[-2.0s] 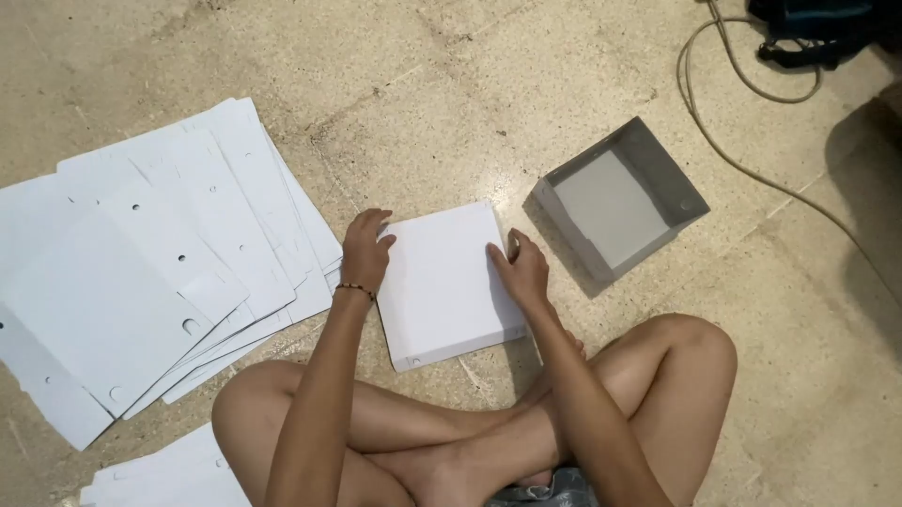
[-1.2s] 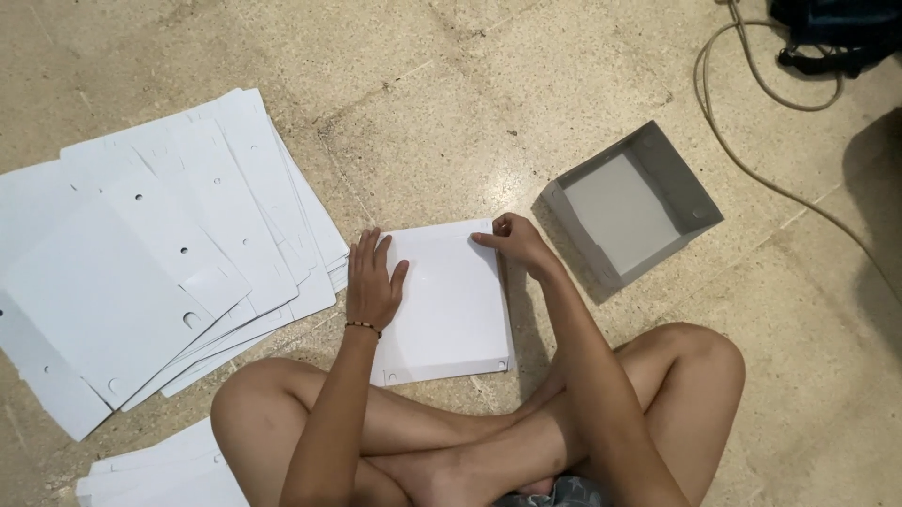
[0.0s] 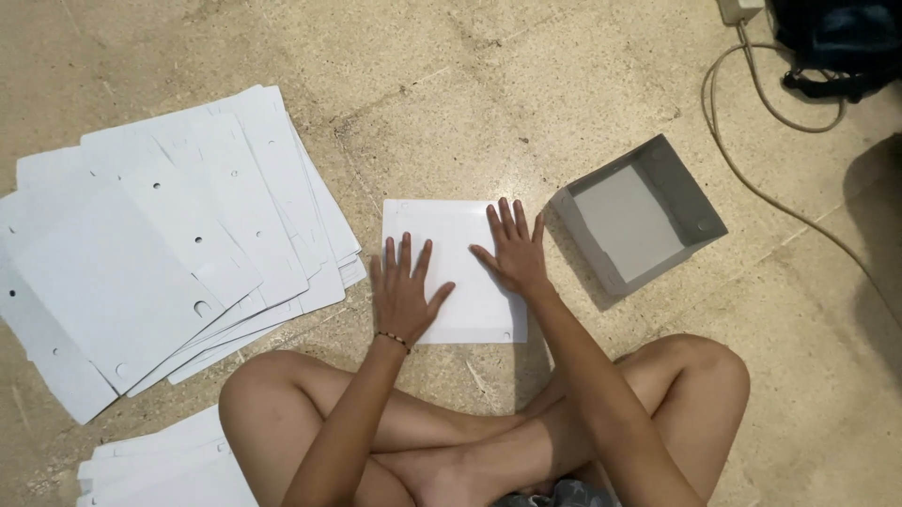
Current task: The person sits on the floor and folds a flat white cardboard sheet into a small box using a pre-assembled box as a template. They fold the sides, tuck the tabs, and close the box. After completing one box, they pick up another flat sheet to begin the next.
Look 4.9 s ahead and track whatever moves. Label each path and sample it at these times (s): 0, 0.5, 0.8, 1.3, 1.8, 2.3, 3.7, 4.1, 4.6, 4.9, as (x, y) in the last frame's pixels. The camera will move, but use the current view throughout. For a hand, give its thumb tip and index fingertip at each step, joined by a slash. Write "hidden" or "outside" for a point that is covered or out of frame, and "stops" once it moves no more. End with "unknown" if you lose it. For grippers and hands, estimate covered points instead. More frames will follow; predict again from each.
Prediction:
white and gray cardboard lid sheet: (454, 272) (456, 270) (461, 276) (463, 304) (488, 291) (505, 277) (475, 267) (475, 273) (462, 263) (468, 268)
left hand: (455, 284)/(430, 240) (438, 285)/(432, 251) (439, 293)/(404, 267) (434, 324)/(392, 304) (437, 327)/(416, 296) (393, 328)/(356, 295) (426, 319)/(416, 318) (484, 325)/(445, 322) (448, 316)/(439, 310) (459, 329)/(447, 292)
right hand: (468, 243)/(487, 208) (437, 316)/(442, 276) (493, 301)/(516, 268) (504, 323)/(536, 292) (538, 303)/(568, 278) (498, 322)/(484, 312) (532, 313)/(556, 301) (486, 331)/(541, 314) (507, 331)/(526, 303) (495, 324)/(494, 318)

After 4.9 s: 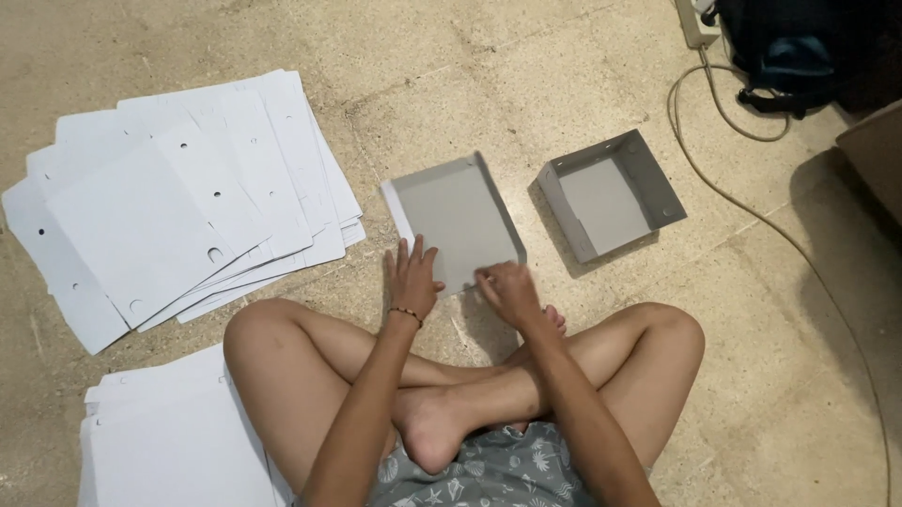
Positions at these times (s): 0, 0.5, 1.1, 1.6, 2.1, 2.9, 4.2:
white and gray cardboard lid sheet: (454, 227) (449, 241) (453, 242) (451, 243) (447, 239) (466, 243) (465, 238)
left hand: (443, 283)/(434, 250) (442, 315)/(419, 289) (411, 288)/(392, 287) (447, 281)/(419, 288) (424, 272)/(420, 267) (403, 293)/(410, 271) (417, 294)/(414, 287)
right hand: (476, 275)/(475, 273) (477, 290)/(479, 281) (501, 286)/(513, 279) (458, 284)/(502, 283) (480, 286)/(500, 269) (506, 301)/(512, 275) (494, 302)/(520, 284)

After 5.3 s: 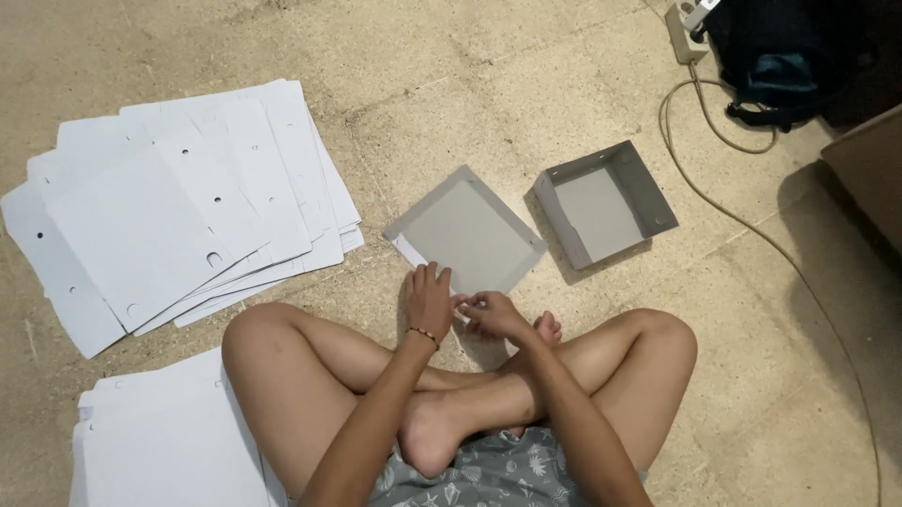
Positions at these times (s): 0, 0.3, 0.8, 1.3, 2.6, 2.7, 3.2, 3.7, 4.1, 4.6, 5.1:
white and gray cardboard lid sheet: (467, 237) (461, 250) (449, 247) (451, 249) (450, 242) (449, 241) (450, 243) (480, 234) (474, 231) (473, 242) (458, 237)
left hand: (466, 292)/(447, 272) (405, 269)/(419, 243) (398, 304)/(408, 280) (398, 297)/(402, 280) (427, 288)/(410, 280) (428, 289)/(414, 288) (441, 288)/(413, 283) (455, 310)/(458, 295) (433, 294)/(429, 282) (433, 299)/(416, 277) (464, 249)/(450, 221)
right hand: (458, 311)/(465, 310) (481, 288)/(484, 260) (515, 307)/(503, 266) (516, 297)/(513, 280) (498, 282)/(506, 277) (494, 283)/(503, 278) (476, 280)/(505, 272) (464, 307)/(457, 295) (518, 278)/(520, 260) (496, 287)/(509, 283) (469, 248)/(477, 229)

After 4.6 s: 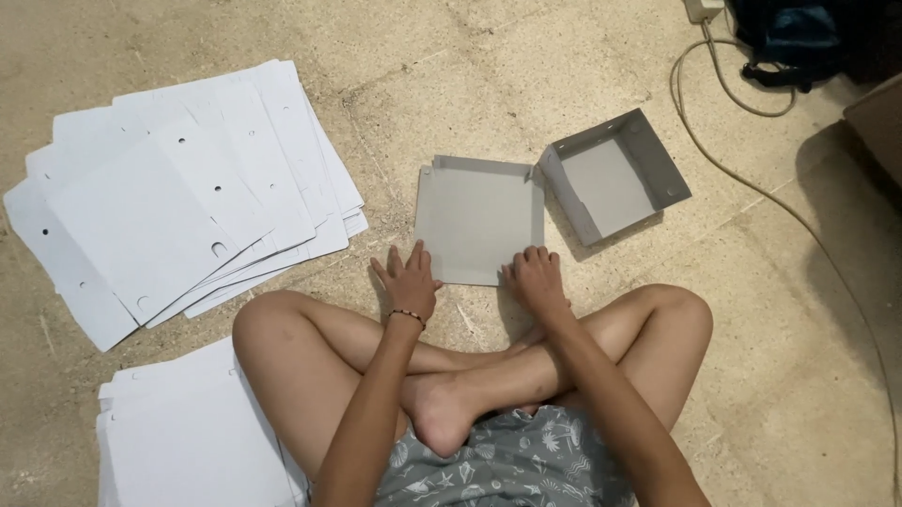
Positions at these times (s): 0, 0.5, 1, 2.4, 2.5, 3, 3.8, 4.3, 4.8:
white and gray cardboard lid sheet: (479, 221) (464, 217) (465, 210) (477, 242) (477, 235) stops
left hand: (441, 280)/(423, 259) (471, 229)/(455, 201) (467, 221)/(452, 194) (427, 299)/(403, 275) (431, 294)/(403, 269) (448, 281)/(428, 270) (457, 208)/(430, 182) (460, 214)/(456, 185) (456, 223)/(462, 199)
right hand: (505, 267)/(518, 262) (476, 228)/(483, 207) (473, 224)/(485, 197) (530, 297)/(555, 274) (532, 292)/(557, 267) (509, 274)/(524, 266) (495, 202)/(519, 181) (480, 211)/(488, 183) (468, 228)/(479, 200)

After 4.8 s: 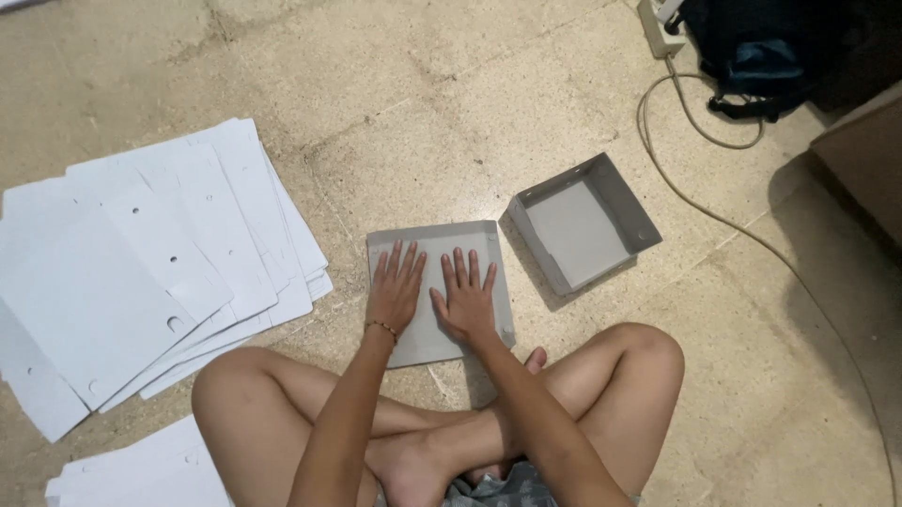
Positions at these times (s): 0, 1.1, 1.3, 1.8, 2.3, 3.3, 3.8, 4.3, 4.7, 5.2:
white and gray cardboard lid sheet: (440, 293) (437, 288) (437, 289) (433, 279) (433, 267) (431, 269) (437, 278) stops
left hand: (421, 282)/(426, 255) (403, 356)/(375, 310) (404, 356)/(377, 311) (389, 331)/(373, 305) (380, 323)/(378, 316) (397, 337)/(393, 325) (399, 335)/(395, 335) (425, 331)/(408, 331) (418, 333)/(387, 332) (436, 326)/(421, 331)
right hand: (430, 289)/(442, 257) (498, 319)/(513, 319) (501, 326)/(514, 320) (509, 314)/(510, 303) (505, 305)/(507, 297) (494, 323)/(490, 312) (491, 321)/(493, 320) (453, 336)/(484, 324) (462, 335)/(492, 320) (436, 337)/(484, 322)

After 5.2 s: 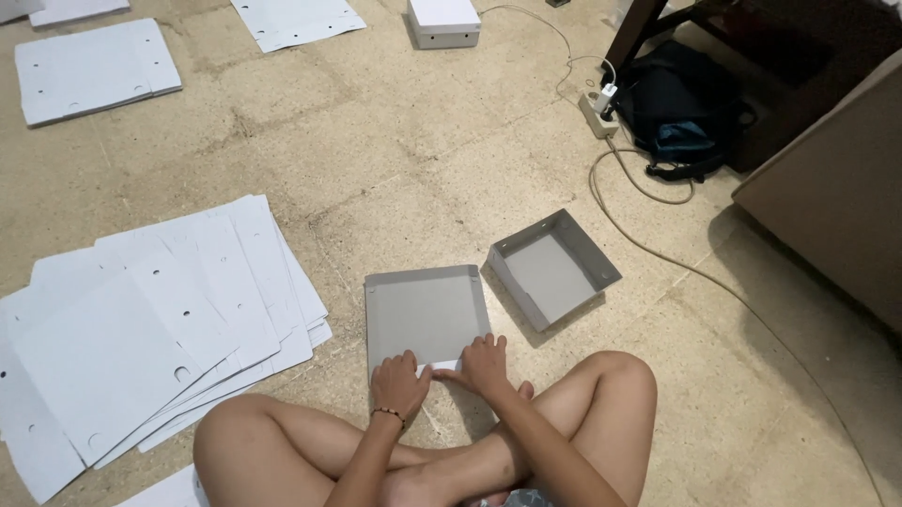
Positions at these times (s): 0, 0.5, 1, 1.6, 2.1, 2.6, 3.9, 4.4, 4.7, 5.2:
white and gray cardboard lid sheet: (427, 321) (428, 320) (422, 326) (416, 323) (408, 314) (401, 314) (394, 317) (386, 319) (400, 330) (447, 325)
left hand: (428, 365)/(415, 372) (420, 369)/(397, 362) (387, 369)/(381, 373) (388, 364)/(372, 367) (449, 360)/(443, 361) (453, 352)/(450, 341) (455, 359)/(451, 347) (447, 347)/(443, 339) (460, 366)/(460, 361) (467, 401)/(466, 390)
right hand: (429, 374)/(473, 361) (459, 367)/(487, 349) (468, 360)/(481, 363) (473, 352)/(477, 362) (474, 345)/(471, 349) (465, 348)/(464, 353) (454, 350)/(453, 354) (451, 359)/(443, 347) (478, 345)/(473, 348) (489, 345)/(496, 330)

